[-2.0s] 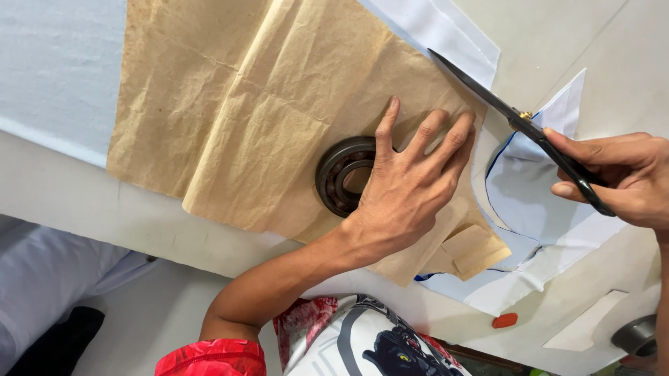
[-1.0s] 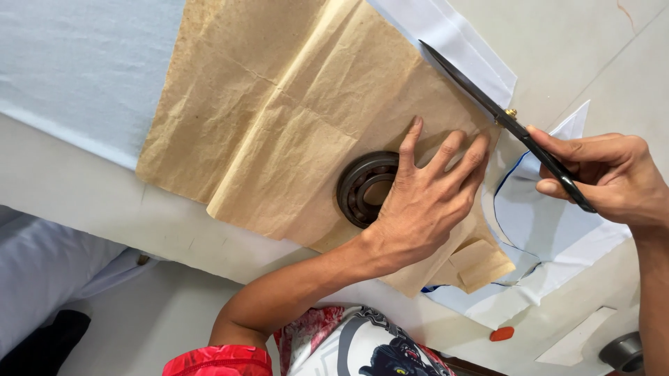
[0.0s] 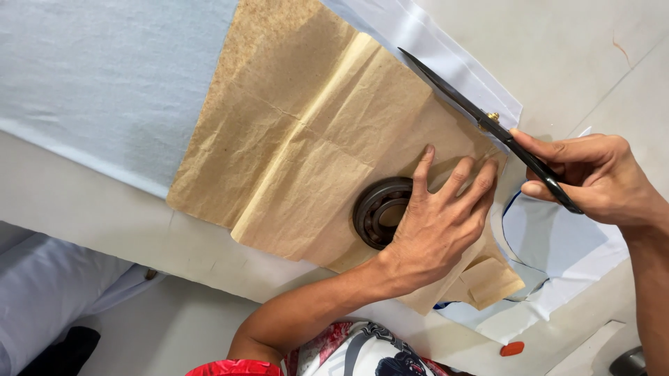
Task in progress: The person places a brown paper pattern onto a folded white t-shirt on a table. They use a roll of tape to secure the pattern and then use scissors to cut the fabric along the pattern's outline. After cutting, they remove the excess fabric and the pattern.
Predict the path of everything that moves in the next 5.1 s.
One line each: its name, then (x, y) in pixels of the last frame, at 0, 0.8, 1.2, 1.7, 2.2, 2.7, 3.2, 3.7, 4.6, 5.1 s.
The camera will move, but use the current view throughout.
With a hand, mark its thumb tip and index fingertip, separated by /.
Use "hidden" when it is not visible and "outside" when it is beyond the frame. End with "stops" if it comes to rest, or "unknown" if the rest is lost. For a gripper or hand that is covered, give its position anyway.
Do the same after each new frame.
black tailor's scissors: (491, 126) (477, 112) (461, 100) (452, 88) (435, 80) (436, 77) (421, 66) (409, 56) (383, 28) (368, 13)
right hand: (526, 193)/(516, 135) (519, 180)/(501, 120) (503, 170)/(491, 110) (493, 162)/(482, 99) (476, 149)/(463, 89) (488, 151)/(461, 90) (465, 138)/(447, 81) (453, 129)/(436, 71) (427, 105)/(410, 43) (415, 92)/(397, 27)

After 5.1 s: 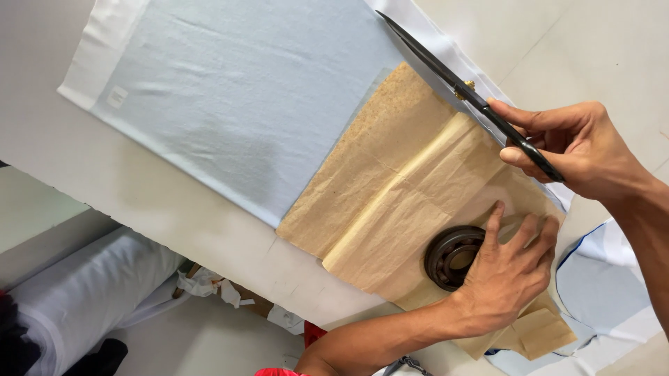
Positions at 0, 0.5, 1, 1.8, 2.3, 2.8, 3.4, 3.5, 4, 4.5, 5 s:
black tailor's scissors: (468, 95) (454, 76) (442, 59) (417, 36) (402, 15) (382, 1) outside outside outside outside outside
left hand: (534, 262)/(546, 241) (532, 267)/(547, 242) (534, 263)/(545, 243) (533, 266)/(543, 245) (537, 267)/(539, 251) (529, 273)/(538, 250) (532, 275)/(541, 250) (534, 274)/(541, 252) (535, 276)/(539, 257) (536, 278)/(538, 264) (531, 280)/(542, 254)
right hand: (505, 159)/(490, 107) (490, 143)/(476, 89) (480, 126)/(460, 72) (453, 105)/(439, 47) (440, 84)/(424, 29) (420, 66)/(401, 18) (399, 47)/outside (396, 44)/outside (373, 24)/outside (349, 0)/outside outside

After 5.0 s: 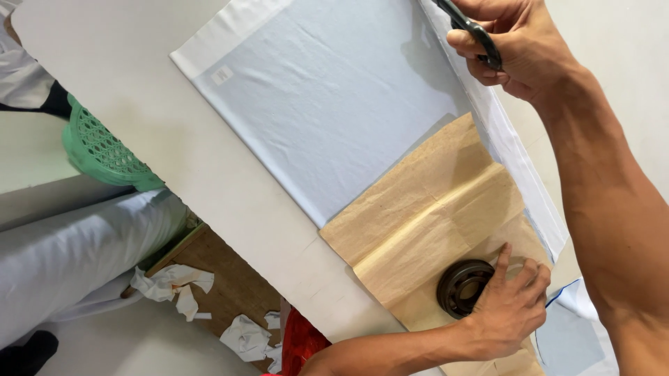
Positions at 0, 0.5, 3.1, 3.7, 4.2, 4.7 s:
black tailor's scissors: (464, 23) (570, 64) outside outside outside outside
folded pale blue-white fabric: (337, 104) (337, 104) (337, 104) (337, 104) (339, 95) (308, 45)
long white fabric strip: (512, 151) (527, 167) (625, 294) stops
left hand: (523, 319)/(533, 298) (532, 309)/(551, 302) outside (259, 197)/(264, 194) (180, 95)/(182, 85) (190, 106)/(196, 102)
right hand: (447, 43)/(432, 13) (552, 103)/(565, 51) outside outside (534, 375)/outside outside

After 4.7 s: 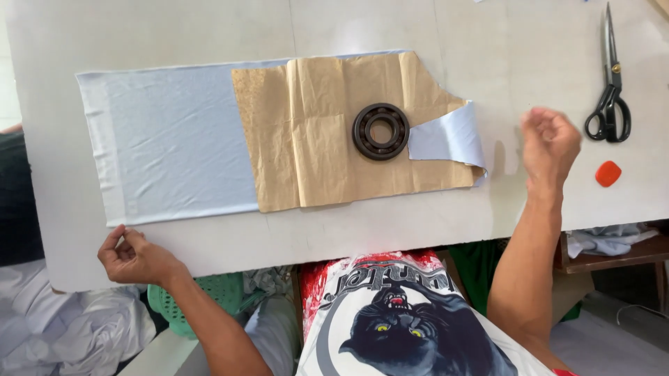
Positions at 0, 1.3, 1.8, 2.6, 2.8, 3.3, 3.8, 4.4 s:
black tailor's scissors: (613, 77) (613, 77) (613, 78) (614, 79) (620, 83) (615, 207) (346, 303) (304, 288)
folded pale blue-white fabric: (183, 144) (263, 165) (293, 160) (342, 151) stops
brown paper pattern: (345, 131) (415, 130) (432, 130) (461, 129) stops
dark metal bearing ring: (380, 132) (450, 127) (469, 119) (499, 105) (499, 105) (499, 105) hidden hidden
left hand: (127, 235)/(122, 230) (127, 244)/(123, 240) (144, 230)/(139, 228) (147, 225)/(147, 215) (150, 225)/(149, 218) (189, 201)/(179, 198) (289, 228)/(250, 162) (292, 235)/(260, 166)

